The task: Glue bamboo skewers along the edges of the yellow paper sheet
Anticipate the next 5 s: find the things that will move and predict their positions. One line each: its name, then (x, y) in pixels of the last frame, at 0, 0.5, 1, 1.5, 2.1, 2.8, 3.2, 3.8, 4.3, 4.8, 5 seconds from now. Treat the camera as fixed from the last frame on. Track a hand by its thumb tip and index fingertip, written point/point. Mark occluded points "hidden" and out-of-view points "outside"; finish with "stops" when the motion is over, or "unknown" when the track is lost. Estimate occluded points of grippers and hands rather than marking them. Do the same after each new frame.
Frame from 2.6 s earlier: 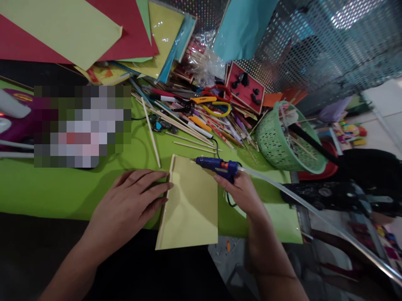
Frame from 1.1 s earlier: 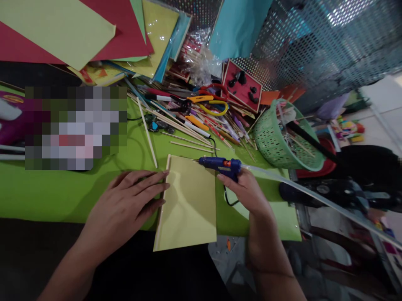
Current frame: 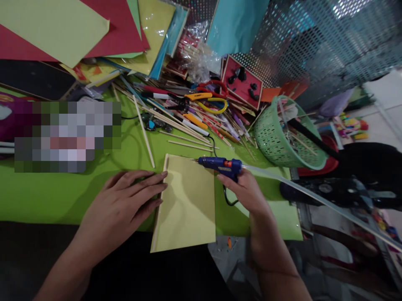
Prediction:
right hand: (217, 174)/(213, 171) (218, 175)/(215, 171) (219, 175)/(215, 169) (219, 174)/(216, 171) (219, 175)/(217, 171) (221, 175)/(220, 173) (222, 176)/(220, 173) (223, 176)/(222, 175) (225, 175)/(225, 178) (224, 176)/(223, 175) (224, 176)/(223, 175)

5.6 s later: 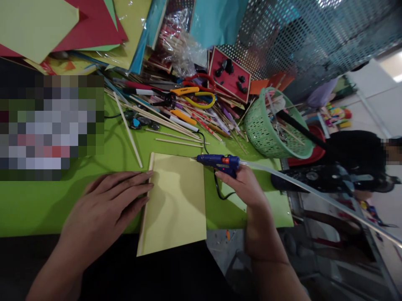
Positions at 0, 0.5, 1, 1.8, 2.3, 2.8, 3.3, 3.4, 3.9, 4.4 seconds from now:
blue hot glue gun: (220, 161) (219, 163) (219, 163) (221, 161) (222, 163) (229, 164) (224, 164) stops
right hand: (215, 172)/(215, 170) (214, 172)/(216, 171) (214, 172)/(214, 171) (217, 172)/(216, 169) (218, 173)/(218, 173) (224, 174)/(226, 178) (220, 174)/(219, 170) stops

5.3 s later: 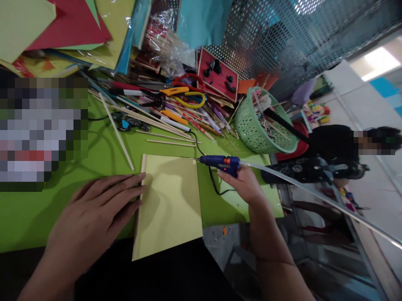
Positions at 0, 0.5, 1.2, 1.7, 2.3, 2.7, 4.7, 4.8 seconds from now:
blue hot glue gun: (222, 162) (222, 162) (218, 162) (216, 161) (221, 162) (221, 163) hidden (204, 150)

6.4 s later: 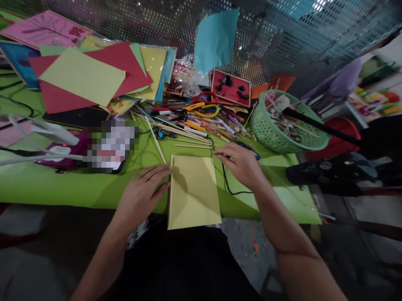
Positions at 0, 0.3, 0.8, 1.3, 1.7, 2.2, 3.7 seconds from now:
short bamboo skewer: (193, 146) (193, 146) (192, 150) (192, 159) (192, 158) (191, 159) (188, 157)
right hand: (220, 154)/(214, 156) (202, 147)/(200, 148) (201, 148)/(202, 150) (203, 157)/(203, 160) (205, 158)/(203, 160) (203, 157)/(202, 160) (189, 166)/(181, 155)

